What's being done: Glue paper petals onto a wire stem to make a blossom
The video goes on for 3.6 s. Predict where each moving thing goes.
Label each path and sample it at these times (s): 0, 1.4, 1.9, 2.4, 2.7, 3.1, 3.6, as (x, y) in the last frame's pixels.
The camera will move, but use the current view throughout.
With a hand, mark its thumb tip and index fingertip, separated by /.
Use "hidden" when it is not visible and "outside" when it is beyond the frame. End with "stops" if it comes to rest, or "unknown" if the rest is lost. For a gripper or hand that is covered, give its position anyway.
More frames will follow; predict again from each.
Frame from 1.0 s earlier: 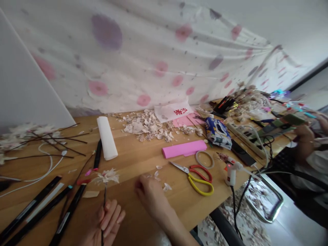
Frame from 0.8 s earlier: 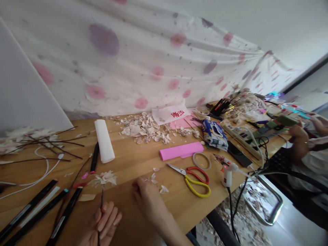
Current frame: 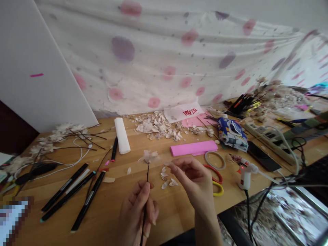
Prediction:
paper blossom on a dark stem: (147, 191) (160, 204) (161, 200) (162, 201) stops
small pale paper petal: (170, 166) (168, 173) (168, 172) (168, 172) (168, 172) (169, 173) (171, 172)
left hand: (149, 183)/(154, 191) (163, 202)/(168, 211) (163, 197)/(167, 207) (165, 200)/(168, 209) stops
right hand: (171, 164)/(173, 165) (169, 175)/(171, 178) (170, 173)/(170, 177) (168, 172)/(170, 176) (167, 172)/(172, 175) (169, 172)/(174, 174) (172, 173)/(177, 174)

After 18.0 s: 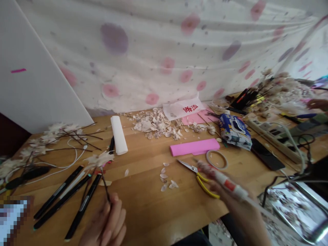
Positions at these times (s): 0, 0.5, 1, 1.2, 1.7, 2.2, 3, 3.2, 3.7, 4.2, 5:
paper blossom on a dark stem: hidden (102, 201) (106, 198) (106, 201) (105, 210) (104, 213) (127, 206) (140, 207) (140, 202) (142, 199) (142, 198)
white hot glue gun: (229, 185) (234, 182) (238, 180) stops
smartphone with lit screen: (10, 220) (10, 220) (10, 220) (10, 220) (10, 220) (10, 220) (10, 220) (10, 220) (10, 220) outside outside
small pale paper petal: (127, 172) (127, 172) (127, 172) (127, 172) hidden hidden hidden hidden (127, 197) (129, 196) (129, 196)

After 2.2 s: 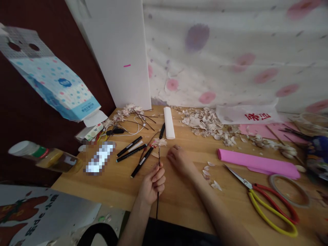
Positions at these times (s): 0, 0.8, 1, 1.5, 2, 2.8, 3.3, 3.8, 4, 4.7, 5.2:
paper blossom on a dark stem: (158, 174) (176, 178) (188, 184) (190, 180) (193, 179) (191, 179) (198, 184) (203, 187) (202, 188) (204, 190) (204, 191)
small pale paper petal: hidden hidden hidden (177, 172) (180, 171) (179, 171) (184, 175) (189, 179) (187, 181) hidden hidden
left hand: (160, 166)/(160, 167) (177, 172)/(179, 177) (189, 181)/(192, 187) (146, 171)/(146, 169) (104, 167)/(85, 163) (100, 167)/(84, 163) (98, 164)/(83, 161) unknown
right hand: (165, 156)/(165, 150) (182, 167)/(175, 166) (181, 169)/(172, 172) (185, 164)/(174, 168) (186, 163)/(176, 167) (184, 164)/(175, 168) (191, 168)/(179, 172) (197, 172)/(184, 175) (196, 174)/(182, 177) (196, 175)/(185, 186) (196, 176)/(204, 198)

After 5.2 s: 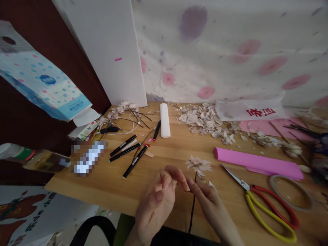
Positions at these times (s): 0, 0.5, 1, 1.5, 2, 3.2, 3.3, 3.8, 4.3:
paper blossom on a dark stem: (194, 195) (195, 197) (210, 204) (210, 212) (208, 207) (207, 212) (204, 209) (197, 207) (171, 186)
left hand: (163, 189)/(168, 196) (162, 189)/(171, 205) (183, 211)/(189, 218) (186, 210)/(197, 228) (176, 190)/(187, 212) (171, 189)/(176, 214) (185, 193)/(187, 193) (198, 188)/(197, 188) (177, 163)/(171, 167)
right hand: (186, 179)/(194, 203) (186, 181)/(194, 205) (200, 190)/(199, 217) (199, 191)/(187, 200) (199, 187)/(183, 185) (197, 195)/(181, 190) (194, 193)/(181, 197) (187, 194)/(176, 187) (212, 191)/(217, 182)

